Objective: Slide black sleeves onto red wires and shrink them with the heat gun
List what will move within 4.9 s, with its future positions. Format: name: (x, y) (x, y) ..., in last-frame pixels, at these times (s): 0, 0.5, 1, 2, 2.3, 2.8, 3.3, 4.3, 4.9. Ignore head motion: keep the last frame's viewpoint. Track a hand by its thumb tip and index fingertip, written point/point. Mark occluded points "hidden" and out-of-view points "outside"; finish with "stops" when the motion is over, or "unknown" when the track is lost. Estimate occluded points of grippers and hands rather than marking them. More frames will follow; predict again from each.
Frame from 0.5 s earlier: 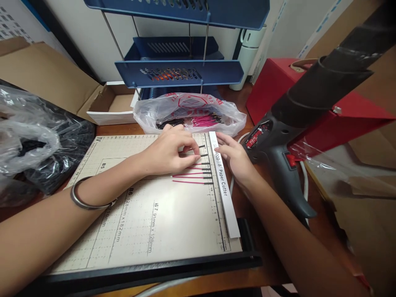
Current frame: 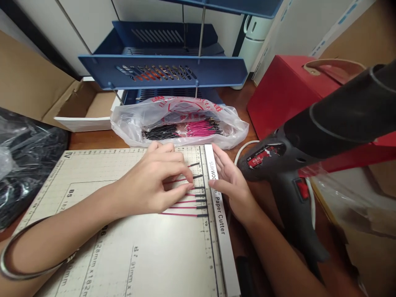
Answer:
red wire with black sleeve: (193, 188) (195, 187) (194, 188) (196, 187) (195, 188) (183, 189) stops
left hand: (190, 183)/(189, 187) (192, 181)/(190, 187) (191, 183)/(191, 189) (196, 187)/(192, 192) (197, 187)/(192, 191) (194, 179)/(190, 181) stops

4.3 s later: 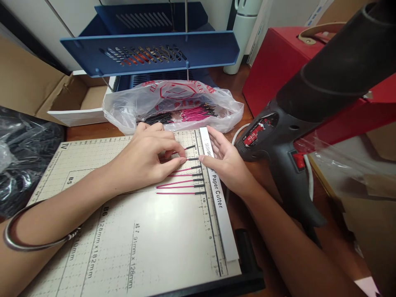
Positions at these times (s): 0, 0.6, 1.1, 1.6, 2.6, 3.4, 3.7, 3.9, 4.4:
left hand: (187, 159)/(183, 162) (187, 159)/(184, 163) (188, 161)/(184, 165) (184, 149)/(179, 151) (186, 152)/(180, 155) (186, 152)/(180, 155) (187, 153)/(181, 156) stops
right hand: (196, 157)/(202, 123) (199, 155)/(201, 124) (203, 154)/(203, 125) (200, 153)/(203, 126) (196, 154)/(202, 125) (196, 154)/(202, 126) (197, 154)/(203, 127) (201, 148)/(203, 127) (202, 147)/(203, 127)

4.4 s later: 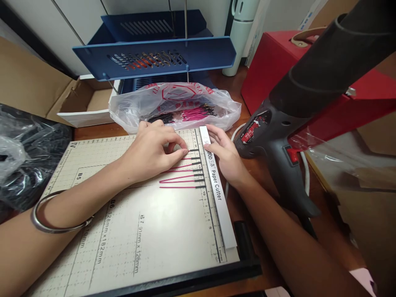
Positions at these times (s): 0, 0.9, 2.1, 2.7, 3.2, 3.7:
left hand: (189, 150)/(185, 153) (188, 151)/(186, 155) (190, 164)/(187, 167) (193, 165)/(188, 167) (179, 131)/(169, 144) (170, 123)/(163, 138)
right hand: (202, 144)/(203, 126) (197, 150)/(203, 126) (200, 162)/(199, 126) (200, 163)/(198, 125) (275, 174)/(308, 138) (345, 148)/(280, 136)

